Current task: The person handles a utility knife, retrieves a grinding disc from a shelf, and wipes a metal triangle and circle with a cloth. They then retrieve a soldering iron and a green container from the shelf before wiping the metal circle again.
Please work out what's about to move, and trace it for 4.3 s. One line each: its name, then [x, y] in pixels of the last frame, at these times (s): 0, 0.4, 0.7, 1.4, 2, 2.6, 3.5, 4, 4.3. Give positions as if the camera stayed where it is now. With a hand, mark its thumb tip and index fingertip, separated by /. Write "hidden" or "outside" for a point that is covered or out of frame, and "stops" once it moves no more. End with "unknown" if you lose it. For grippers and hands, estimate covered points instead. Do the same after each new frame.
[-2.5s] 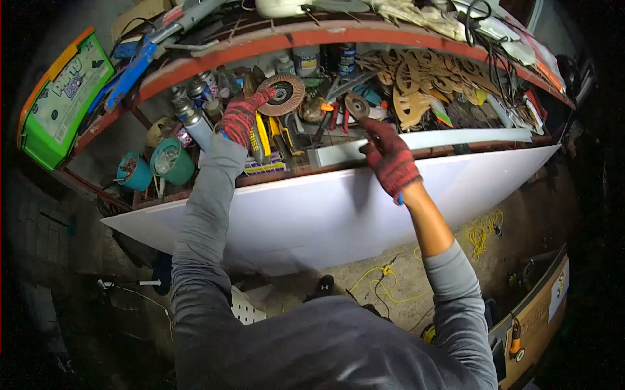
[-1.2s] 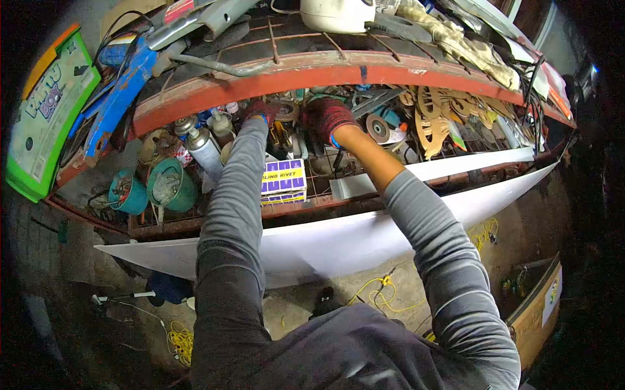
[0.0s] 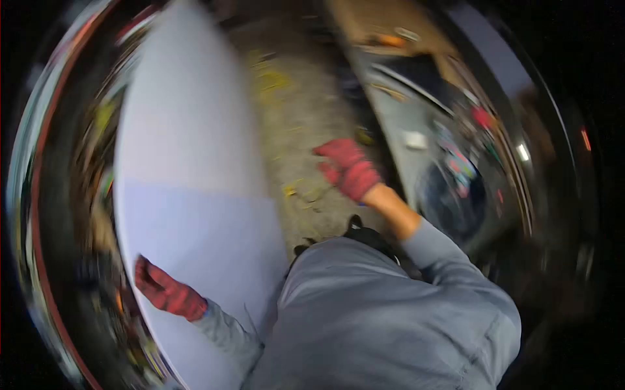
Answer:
green soldering iron with bent tip: hidden [498, 162] [498, 162] [498, 162] [498, 162] [498, 162] [506, 158] [535, 128] [487, 106]
left hand: [148, 268]/[140, 260] [323, 220]/[319, 216] [269, 254]/[265, 253] [287, 226]/[281, 228] [304, 161]/[299, 163] [337, 177]/[330, 178] [399, 157]/[390, 157] [540, 148]/[542, 111] [500, 108]/[486, 107]
right hand: [324, 167]/[320, 153] [488, 174]/[489, 170] [494, 194]/[494, 194] [487, 168]/[488, 166] [490, 186]/[492, 185] [494, 173]/[494, 176] [507, 154]/[505, 157] [533, 133]/[534, 131] [491, 110]/[487, 109]

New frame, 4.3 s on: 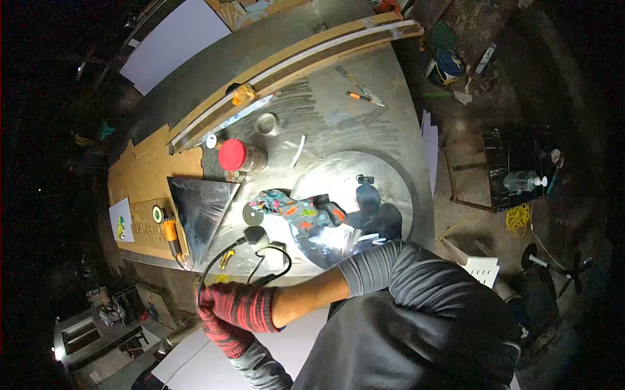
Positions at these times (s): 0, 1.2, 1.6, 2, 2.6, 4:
green soldering iron with bent tip: [207, 317] [271, 365] [286, 367] [302, 371] [402, 359] [450, 318]
small orange-handled tool: [359, 97] [364, 89] [372, 88] [357, 92] [219, 366] hidden
metal try square: [355, 83] [355, 83] [359, 89] [340, 83] [200, 370] outside
left hand: [199, 309]/[206, 285] [260, 355]/[262, 351] [272, 356]/[276, 353] [286, 365]/[292, 361] [395, 357]/[401, 353] [446, 324]/[443, 322]
right hand: [209, 306]/[209, 304] [367, 98]/[368, 91] [370, 103]/[381, 93] [353, 105]/[352, 90] [228, 369]/[223, 364] outside

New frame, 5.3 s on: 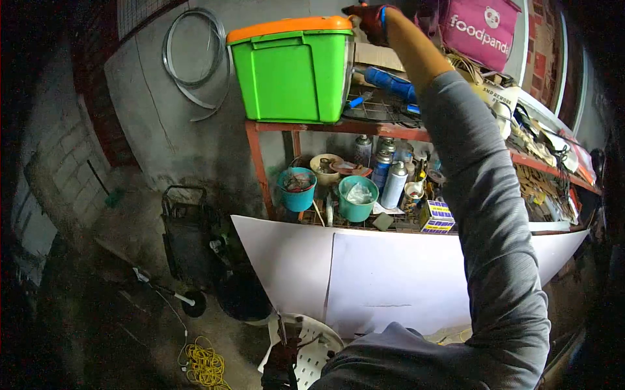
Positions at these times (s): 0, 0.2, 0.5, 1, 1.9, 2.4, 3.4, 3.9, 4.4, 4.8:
green soldering iron with bent tip: [285, 346] [286, 345] [284, 344] [288, 345] [288, 348] [288, 346] [287, 344] [292, 333] [304, 304] [337, 221]
orange plastic box lid: [290, 26] [289, 17] [290, 11] [289, 14] [287, 15] [291, 17] hidden hidden [273, 28] [273, 28]
left hand: [296, 337]/[301, 338] [296, 337]/[300, 338] [297, 336]/[302, 338] [300, 339]/[305, 341] [300, 345]/[302, 348] [300, 344]/[299, 351] [295, 344]/[298, 343] unknown
right hand: [359, 39]/[347, 23] [371, 29]/[364, 16] [349, 7]/[355, 2] outside [353, 20]/[345, 7] [345, 21]/[340, 7] [354, 34]/[337, 16] unknown

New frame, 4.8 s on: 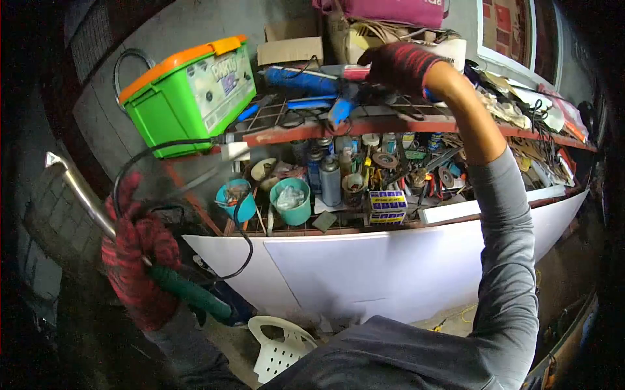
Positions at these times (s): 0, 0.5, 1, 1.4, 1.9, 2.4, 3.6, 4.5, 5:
green soldering iron with bent tip: [142, 258] [162, 256] [148, 233] [154, 90] [254, 48] [266, 90] hidden hidden hidden
blue-handled caulking gun: [350, 93] [348, 93] [344, 69] [341, 89] [343, 88] [354, 82] hidden hidden hidden
left hand: [125, 223]/[131, 181] [139, 217]/[149, 182] [128, 194]/[143, 158] [158, 42]/[169, 26] [267, 40]/[253, 40] [278, 63]/[264, 55] [308, 389]/[307, 388] outside outside
right hand: [370, 76]/[362, 64] [370, 107]/[355, 93] [363, 81]/[349, 66] [361, 96]/[355, 81] [367, 98]/[359, 87] [380, 78]/[365, 61] [327, 335]/[317, 334] outside outside

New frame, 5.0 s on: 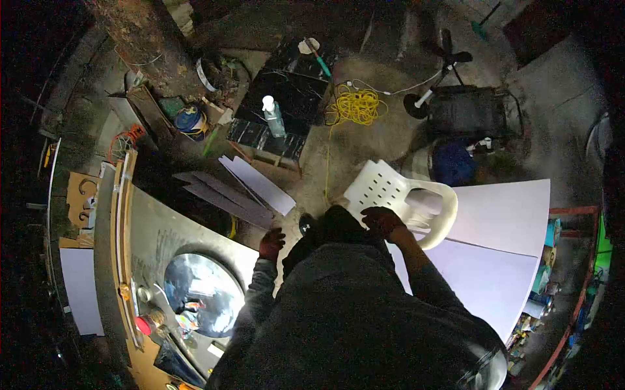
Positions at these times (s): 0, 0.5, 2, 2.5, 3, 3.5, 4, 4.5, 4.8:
green soldering iron with straight tip: [318, 58] [318, 58] [325, 65] [313, 64] [319, 60] [238, 38] [284, 72] [316, 43] [316, 4]
left hand: [283, 235]/[282, 228] [269, 241]/[269, 236] [319, 29]/[316, 27] [293, 28]/[297, 29] [310, 32]/[314, 38] outside [300, 60]/[301, 55] [349, 22]/[347, 20] outside
right hand: [368, 224]/[365, 217] [338, 133]/[332, 135] [334, 75]/[336, 69] [313, 66]/[317, 62] [306, 58]/[305, 51] [323, 94]/[320, 85] [340, 43]/[338, 40] [365, 46]/[359, 37] [363, 115]/[359, 111]

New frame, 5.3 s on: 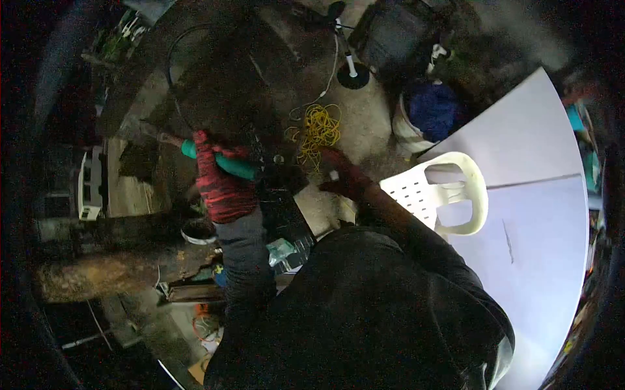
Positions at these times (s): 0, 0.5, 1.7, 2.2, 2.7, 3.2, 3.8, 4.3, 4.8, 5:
green soldering iron with straight tip: [190, 148] [183, 182] [573, 316] hidden hidden hidden hidden hidden hidden hidden
left hand: [199, 140]/[215, 149] [191, 172]/[188, 159] [569, 326]/[569, 319] unknown
right hand: [322, 178]/[322, 151] [367, 229]/[365, 223] unknown

